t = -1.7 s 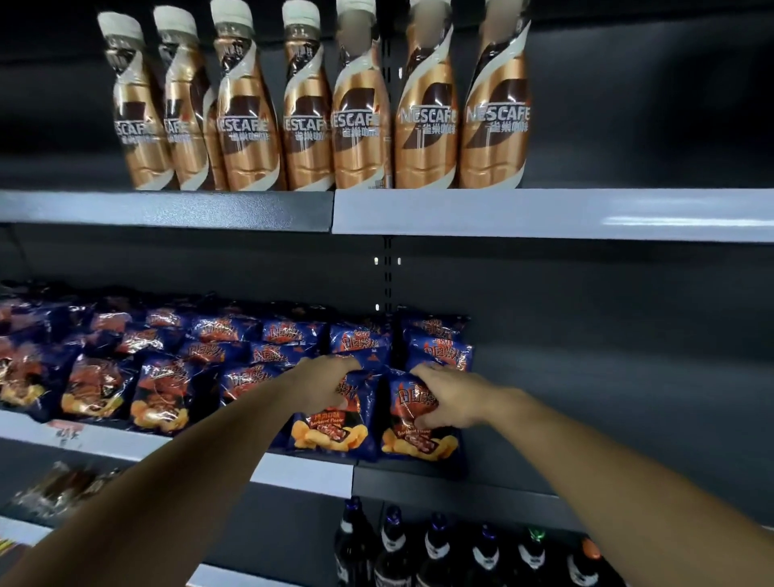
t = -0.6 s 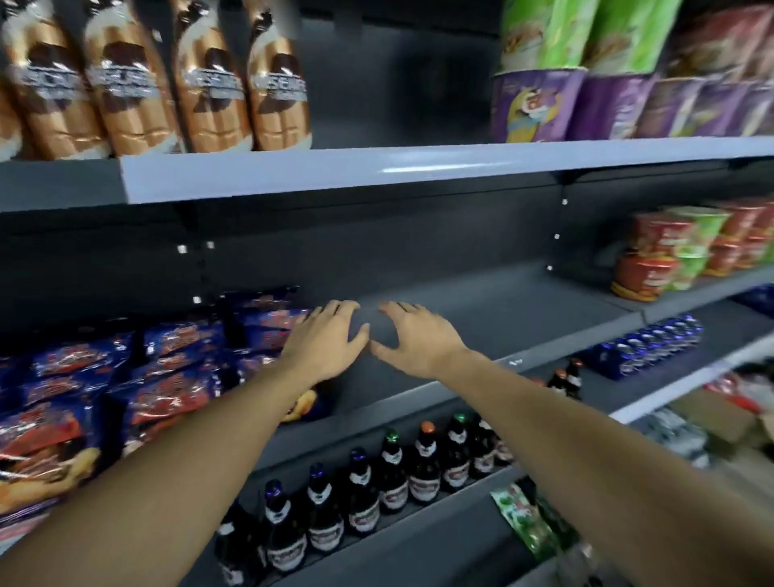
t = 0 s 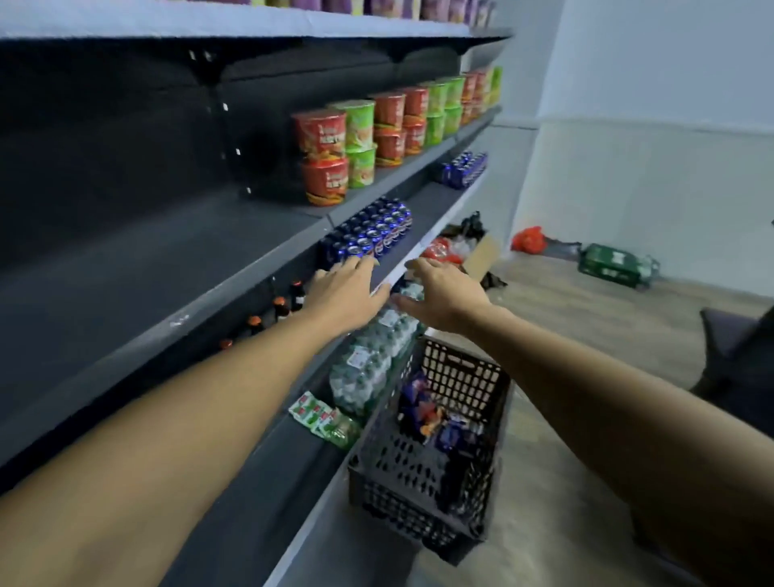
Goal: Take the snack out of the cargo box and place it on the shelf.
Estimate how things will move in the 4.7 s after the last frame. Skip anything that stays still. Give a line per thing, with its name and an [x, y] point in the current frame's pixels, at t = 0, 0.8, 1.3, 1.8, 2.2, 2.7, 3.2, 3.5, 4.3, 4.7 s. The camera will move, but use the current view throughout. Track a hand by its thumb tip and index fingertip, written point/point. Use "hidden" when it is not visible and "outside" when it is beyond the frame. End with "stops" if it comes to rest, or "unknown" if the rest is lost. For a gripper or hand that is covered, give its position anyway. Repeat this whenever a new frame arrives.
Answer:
blue snack bag: [427, 418] [427, 418] [427, 418] [427, 418] [429, 419] [430, 412] [443, 341] [440, 279] [251, 270] outside
blue snack bag: [457, 436] [457, 436] [457, 436] [457, 436] [458, 435] [459, 433] [471, 360] [483, 296] [349, 259] [111, 317]
left hand: [390, 280]/[375, 263] [449, 324]/[442, 318] [440, 365]/[433, 359] [433, 402]/[418, 394] [431, 413]/[420, 400] [430, 405]/[421, 394] [447, 336]/[438, 323] [440, 275]/[428, 259] [252, 272]/[233, 247] outside
right hand: [390, 295]/[407, 263] [449, 332]/[459, 315] [447, 368]/[457, 354] [445, 408]/[456, 396] [449, 421]/[462, 409] [452, 415]/[456, 404] [466, 342]/[474, 331] [471, 283]/[473, 265] [334, 248]/[323, 224] [69, 309]/[44, 274]

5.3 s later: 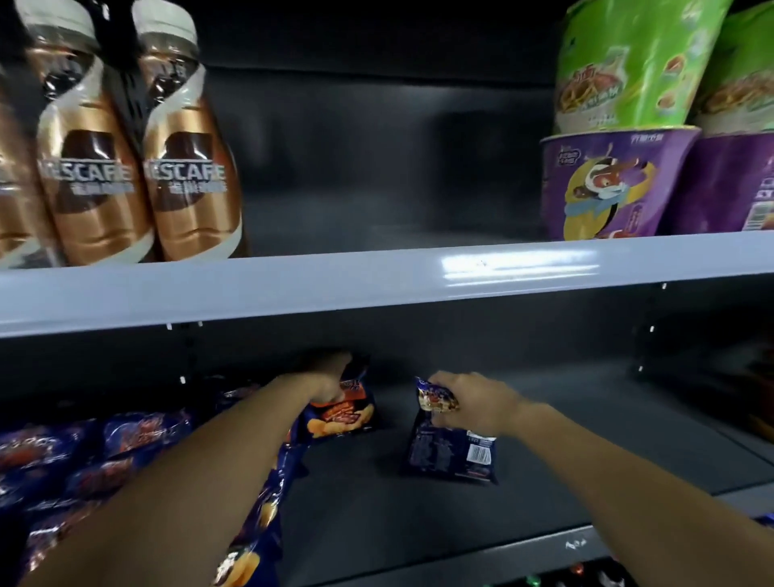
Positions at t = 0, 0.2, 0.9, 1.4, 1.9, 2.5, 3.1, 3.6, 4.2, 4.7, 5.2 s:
blue snack bag: [451, 436] [452, 427] [391, 420] [405, 420] [378, 434] [366, 431] [371, 403] [347, 426] stops
left hand: [339, 396]/[347, 354] [338, 392]/[346, 359] [354, 387]/[333, 404] [368, 412]/[348, 442] [351, 414]/[342, 387] [348, 395]/[347, 367] [356, 403]/[334, 386] [348, 398]/[352, 377] [456, 430]/[449, 382] outside outside
right hand: [431, 415]/[428, 381] [429, 407]/[428, 370] [371, 404]/[371, 360] [394, 418]/[385, 376] [387, 386]/[392, 380] [358, 414]/[361, 372] [381, 390]/[399, 394] [428, 407]/[441, 396] [474, 443]/[493, 407] outside outside

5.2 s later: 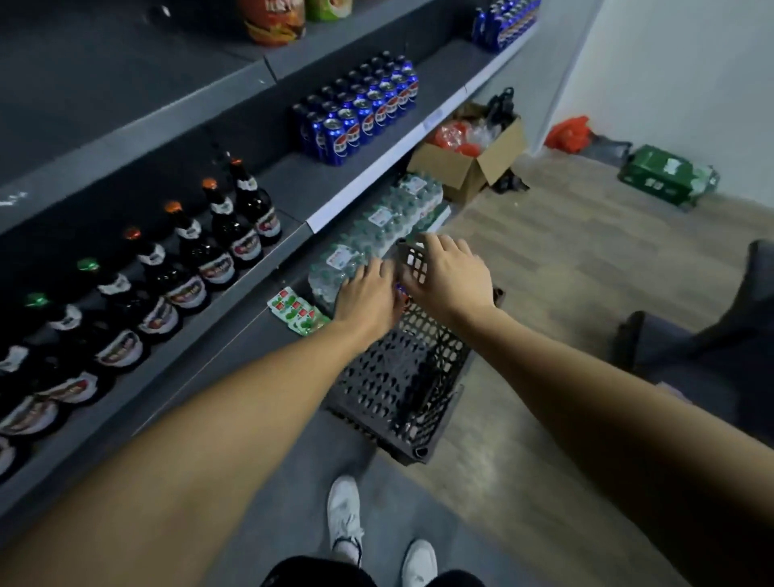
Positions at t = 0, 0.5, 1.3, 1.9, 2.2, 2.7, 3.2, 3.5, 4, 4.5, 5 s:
blue snack bag: hidden hidden [408, 303] [434, 220] [390, 130] outside outside outside outside outside outside
left hand: [398, 290]/[388, 271] [405, 287]/[401, 271] [394, 300]/[396, 292] [427, 214]/[432, 203] [377, 124]/[383, 95] outside outside outside outside outside outside
right hand: [401, 265]/[420, 239] [412, 269]/[427, 255] [421, 302]/[430, 291] [437, 219]/[453, 188] [410, 143]/[419, 93] outside outside outside outside outside outside

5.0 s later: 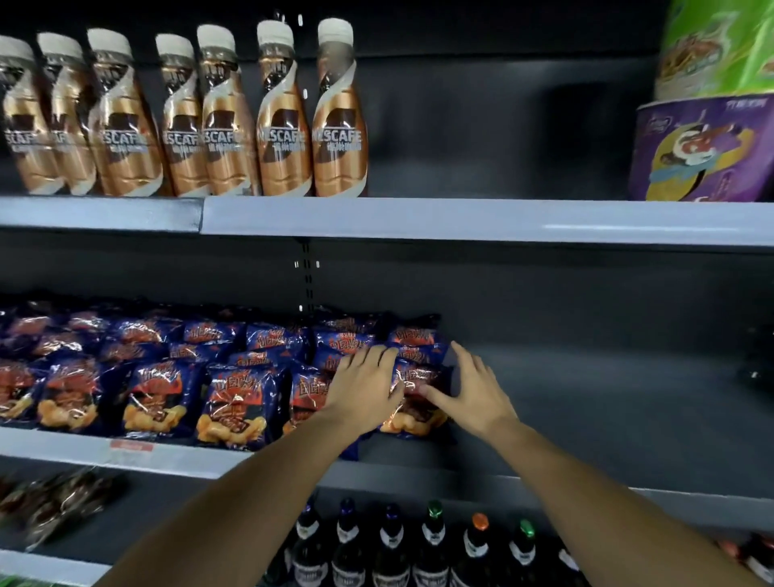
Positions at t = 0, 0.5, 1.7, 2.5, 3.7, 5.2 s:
blue snack bag: [414, 402] [419, 402] [425, 386] [411, 385] stops
left hand: [403, 377]/[394, 342] [418, 416]/[410, 348] [419, 405]/[406, 340] [414, 407]/[389, 338] [258, 424]/[240, 393] [246, 360]/[247, 345]
right hand: [419, 385]/[454, 338] [419, 404]/[448, 377] [429, 379]/[460, 351] [420, 354]/[450, 326] [285, 368]/[308, 331] [293, 319]/[307, 309]

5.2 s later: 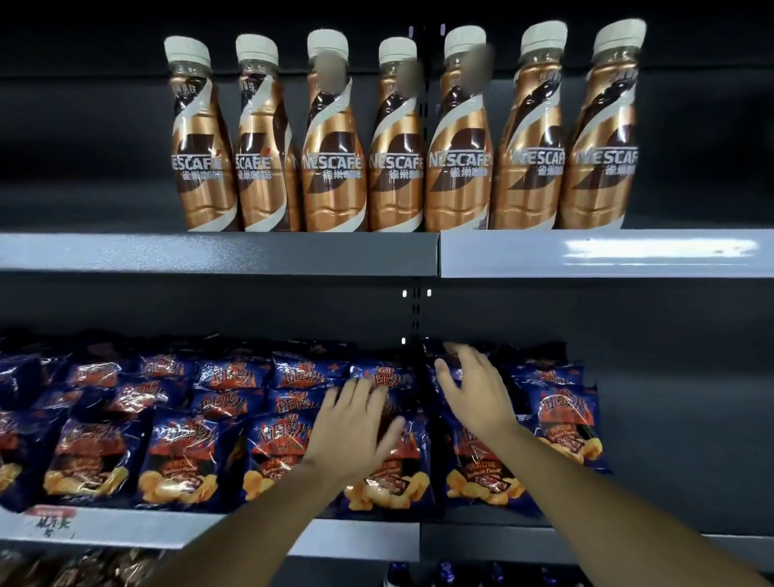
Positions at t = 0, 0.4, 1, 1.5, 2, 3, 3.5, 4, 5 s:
left hand: [399, 413]/[380, 391] [407, 393]/[394, 373] [395, 387]/[400, 368] [400, 391]/[394, 371] [270, 448]/[254, 425] [216, 482]/[203, 439] [207, 475]/[197, 440] [81, 461]/[72, 432] [25, 481]/[37, 430]
right hand: [442, 361]/[447, 347] [475, 364]/[481, 347] [470, 374]/[474, 354] [429, 392]/[442, 360] [306, 421]/[322, 379] [267, 458]/[291, 410] [245, 451]/[284, 412] [103, 427]/[156, 367] [76, 465]/[123, 409]

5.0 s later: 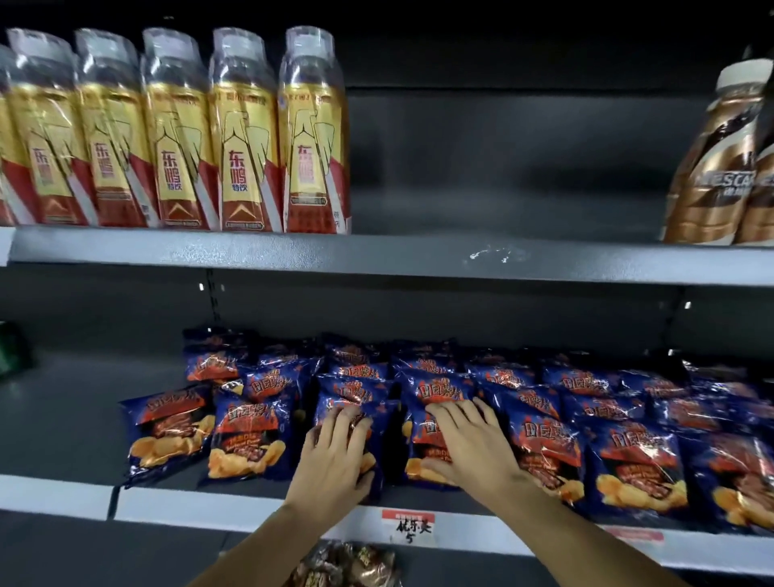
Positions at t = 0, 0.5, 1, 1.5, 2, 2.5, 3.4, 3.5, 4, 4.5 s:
blue snack bag: [167, 431] [167, 431] [167, 431] [167, 431] [167, 431] [189, 431] [207, 397] [206, 396] [217, 394] [206, 393]
left hand: [367, 484]/[364, 433] [376, 457]/[351, 423] [377, 409]/[352, 402] [343, 416]/[323, 389] [206, 426]/[195, 403] [172, 429]/[163, 407] [190, 409]/[198, 370] [187, 411]/[196, 370] [187, 421]/[202, 374] [194, 397]/[203, 367]
right hand: [416, 469]/[434, 414] [405, 470]/[425, 411] [407, 414]/[428, 377] [356, 408]/[372, 360] [243, 423]/[270, 373] [194, 441]/[251, 395] [213, 432]/[269, 396] [209, 433]/[268, 397] [232, 428]/[271, 394] [218, 415]/[266, 379]

